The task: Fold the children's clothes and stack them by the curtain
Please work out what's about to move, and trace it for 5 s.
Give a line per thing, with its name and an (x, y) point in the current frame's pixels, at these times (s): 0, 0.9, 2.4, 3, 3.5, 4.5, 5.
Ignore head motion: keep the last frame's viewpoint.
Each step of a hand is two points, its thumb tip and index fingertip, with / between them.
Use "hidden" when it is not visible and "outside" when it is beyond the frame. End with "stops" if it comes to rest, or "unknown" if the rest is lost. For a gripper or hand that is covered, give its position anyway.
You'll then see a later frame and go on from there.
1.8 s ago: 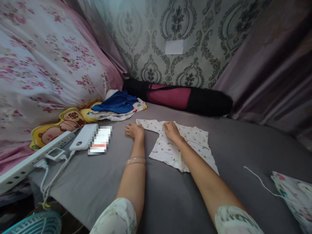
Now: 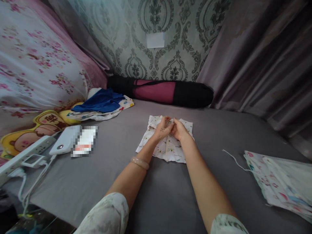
left hand: (172, 122)/(171, 118) (154, 126)/(157, 118) (162, 127)/(158, 120) (161, 128)/(158, 119) (152, 158)/(154, 150) (153, 149)/(154, 147) (143, 151)/(156, 147)

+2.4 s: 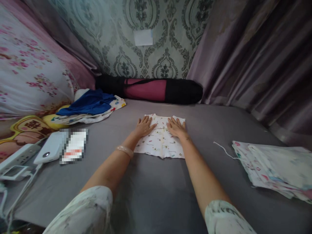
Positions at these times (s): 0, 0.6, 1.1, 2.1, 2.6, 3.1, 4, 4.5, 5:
white patterned baby shirt: (162, 136) (162, 136) (162, 136) (164, 134) (164, 136) (163, 147) (163, 133) stops
left hand: (156, 124)/(151, 118) (154, 126)/(151, 117) (147, 156)/(149, 148) (148, 147)/(148, 145) (138, 150)/(150, 145) (138, 160)/(147, 155) (146, 129)/(150, 124) (149, 123)/(149, 122) (145, 123)/(141, 124)
right hand: (168, 123)/(169, 119) (170, 127)/(169, 120) (175, 155)/(171, 145) (183, 153)/(176, 150) (191, 156)/(174, 148) (194, 167)/(176, 162) (181, 132)/(176, 128) (183, 127)/(179, 127) (189, 124)/(188, 128)

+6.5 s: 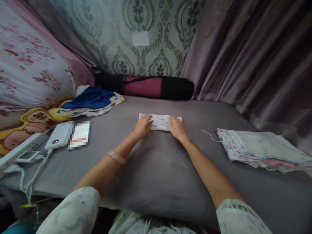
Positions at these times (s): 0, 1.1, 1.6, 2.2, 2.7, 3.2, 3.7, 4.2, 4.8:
left hand: (152, 121)/(152, 118) (157, 121)/(152, 116) (148, 122)/(146, 116) (148, 121)/(144, 117) (146, 122)/(144, 118) stops
right hand: (171, 121)/(169, 119) (165, 122)/(168, 117) (173, 123)/(176, 118) (169, 122)/(173, 117) (169, 122)/(173, 118) (159, 121)/(162, 116) (157, 120)/(160, 116) (154, 121)/(157, 116) (148, 120)/(151, 115)

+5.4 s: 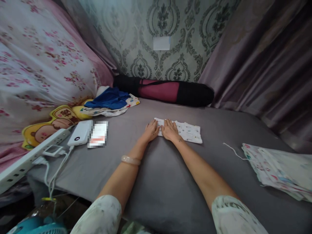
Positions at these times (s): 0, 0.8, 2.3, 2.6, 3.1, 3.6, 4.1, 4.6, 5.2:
left hand: (159, 127)/(158, 122) (156, 122)/(157, 119) (156, 127)/(159, 121) (161, 127)/(162, 122) (166, 130)/(164, 124) (167, 132)/(164, 125) (167, 132)/(164, 125) (167, 132)/(166, 125) (161, 122)/(162, 121)
right hand: (162, 126)/(165, 120) (158, 125)/(161, 120) (160, 126)/(161, 120) (169, 125)/(169, 119) (170, 128)/(170, 123) (180, 130)/(179, 124) (183, 129)/(184, 124) (186, 131)/(187, 126) (189, 126)/(188, 125)

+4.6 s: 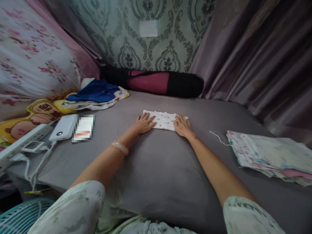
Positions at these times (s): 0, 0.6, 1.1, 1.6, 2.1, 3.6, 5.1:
white patterned baby shirt: (165, 121) (165, 121) (166, 121) (168, 115) (167, 122) (165, 127) (165, 127)
left hand: (156, 123)/(155, 117) (150, 114)/(152, 113) (150, 114)/(152, 114) (150, 106)/(151, 106) (142, 119)/(151, 119) (162, 128)/(162, 119) (155, 126)/(153, 118)
right hand: (175, 121)/(176, 117) (179, 117)/(178, 116) (179, 118)/(178, 117) (186, 112)/(183, 111) (189, 125)/(180, 124) (165, 124)/(162, 118) (176, 126)/(178, 120)

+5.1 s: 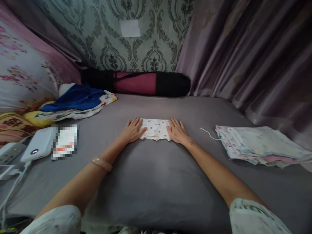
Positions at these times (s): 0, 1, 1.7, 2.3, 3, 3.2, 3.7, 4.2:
left hand: (146, 128)/(143, 120) (136, 125)/(139, 120) (136, 125)/(138, 120) (132, 122)/(135, 119) (130, 121)/(134, 118) (130, 120)/(134, 118) (129, 118)/(134, 118) (142, 127)/(142, 121)
right hand: (167, 126)/(169, 119) (161, 125)/(163, 118) (151, 126)/(152, 120) (142, 126)/(145, 119) (135, 126)/(139, 118) (134, 125)/(138, 118) (132, 125)/(134, 118) (149, 125)/(149, 118)

